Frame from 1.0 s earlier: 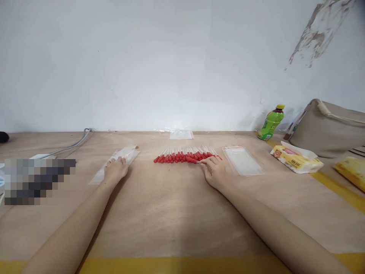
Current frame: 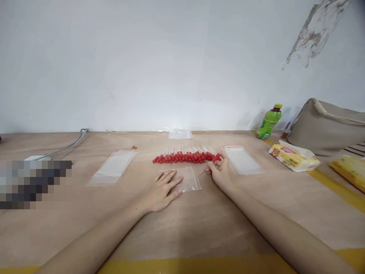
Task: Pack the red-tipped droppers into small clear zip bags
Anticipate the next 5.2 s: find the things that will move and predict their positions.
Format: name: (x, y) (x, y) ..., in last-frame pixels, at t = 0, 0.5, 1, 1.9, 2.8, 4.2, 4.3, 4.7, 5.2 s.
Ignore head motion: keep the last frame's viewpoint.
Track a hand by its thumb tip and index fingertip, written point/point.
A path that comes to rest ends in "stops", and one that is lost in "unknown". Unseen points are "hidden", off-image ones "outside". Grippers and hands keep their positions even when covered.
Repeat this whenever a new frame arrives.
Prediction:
red-tipped dropper: (207, 169) (201, 171) (196, 181) (187, 185) stops
red-tipped dropper: hidden hidden hidden hidden (219, 153) (185, 182) stops
red-tipped dropper: hidden hidden hidden hidden hidden hidden hidden (202, 151) (224, 163)
left hand: (180, 191)/(184, 177) (181, 187)/(185, 175) (182, 187)/(187, 178) (175, 185)/(182, 181) stops
right hand: (209, 161)/(217, 154) (206, 164)/(210, 162) (201, 183)/(205, 177) (204, 168)/(203, 170) (230, 150)/(231, 150) (207, 163)/(204, 163) (208, 157)/(206, 156) (203, 150)/(202, 153) (235, 160)/(233, 159)

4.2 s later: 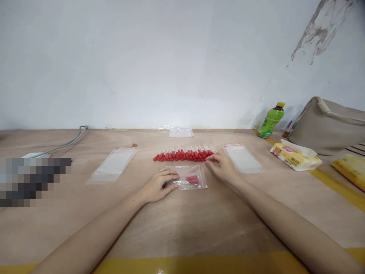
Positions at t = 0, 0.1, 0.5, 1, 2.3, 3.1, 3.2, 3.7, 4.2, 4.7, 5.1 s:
red-tipped dropper: hidden hidden (203, 150) (226, 162) (206, 175) (191, 178) (189, 178) stops
red-tipped dropper: hidden hidden hidden hidden hidden hidden hidden hidden (212, 149) (226, 162) (211, 170)
right hand: (208, 161)/(205, 162) (209, 156)/(207, 155) (204, 149)/(203, 152) (237, 159)/(234, 158) (218, 173)/(216, 170) (199, 176)/(198, 178) (199, 174)/(198, 179) (204, 163)/(204, 161) (212, 146)/(211, 149) (233, 155)/(231, 160) (219, 164)/(216, 165)

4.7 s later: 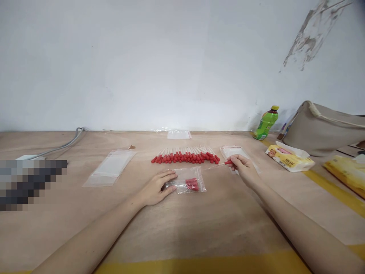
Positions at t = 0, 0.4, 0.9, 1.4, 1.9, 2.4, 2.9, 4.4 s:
red-tipped dropper: (224, 164) (209, 171) (199, 175) (187, 176) (186, 177) (186, 177) (186, 177) (183, 181)
red-tipped dropper: hidden hidden hidden hidden (212, 153) (221, 165) (204, 170) (184, 177)
right hand: (231, 157)/(228, 161) (216, 165)/(214, 167) (202, 179)/(201, 175) (198, 173)/(195, 175) (212, 151)/(212, 153) (230, 157)/(231, 156) (213, 166)/(215, 166) (202, 175)/(194, 170)

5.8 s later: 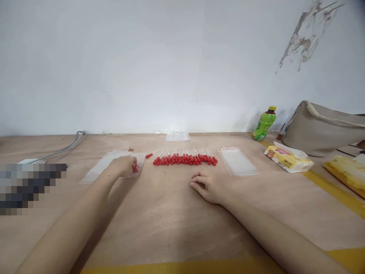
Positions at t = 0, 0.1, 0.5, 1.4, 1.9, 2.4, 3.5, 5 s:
small clear zip bag: (238, 161) (238, 161) (237, 160) (211, 161) (192, 187) (193, 187) (190, 188) (185, 185)
red-tipped dropper: (153, 154) (153, 154) (154, 154) (151, 154) (158, 185) (161, 187) (180, 186) (184, 188)
left hand: (134, 168)/(137, 164) (142, 160)/(143, 156) (153, 156)/(149, 159) (150, 159)/(148, 161) (151, 183)/(151, 184) (155, 186)/(154, 188) (176, 188)/(178, 184) (161, 169)/(161, 162)
right hand: (193, 185)/(192, 187) (193, 184)/(192, 186) (227, 159)/(229, 158) (216, 165)/(216, 167) (195, 196)/(189, 175) (193, 196)/(189, 176) (193, 195)/(189, 175) (200, 190)/(193, 178)

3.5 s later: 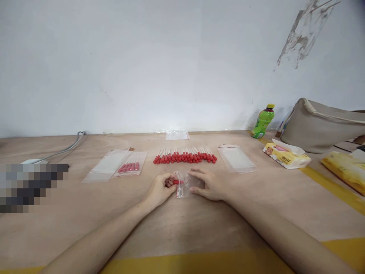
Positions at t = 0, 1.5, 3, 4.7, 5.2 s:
small clear zip bag: (190, 184) (185, 182) (184, 182) (186, 179) (180, 181)
red-tipped dropper: hidden (158, 158) (157, 180) (184, 180) (179, 180)
left hand: (176, 186)/(178, 182) (162, 167)/(161, 161) (146, 181)/(151, 179) (172, 176)/(167, 180) (155, 159)/(152, 161)
right hand: (193, 192)/(189, 173) (200, 187)/(193, 176) (200, 187)/(193, 176) (200, 190)/(193, 174) (196, 185)/(187, 174)

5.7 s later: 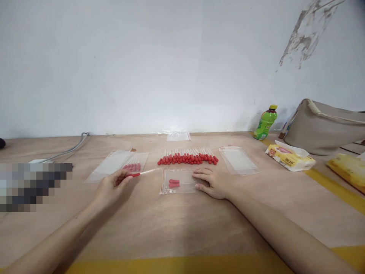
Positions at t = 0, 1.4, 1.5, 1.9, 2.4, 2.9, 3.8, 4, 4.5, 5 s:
red-tipped dropper: (143, 174) (173, 176) (174, 178) (177, 179) (180, 177) stops
red-tipped dropper: hidden hidden hidden hidden hidden (162, 157) (141, 181) (145, 179) (143, 177) (147, 176)
left hand: (133, 175)/(134, 175) (169, 175)/(165, 176) (169, 172)/(166, 177) (172, 173)/(168, 176) (166, 170)/(163, 170) (166, 162)/(162, 160) (129, 185)/(131, 182) (133, 183)/(136, 179) (131, 179)/(134, 176) (136, 177)/(139, 175)

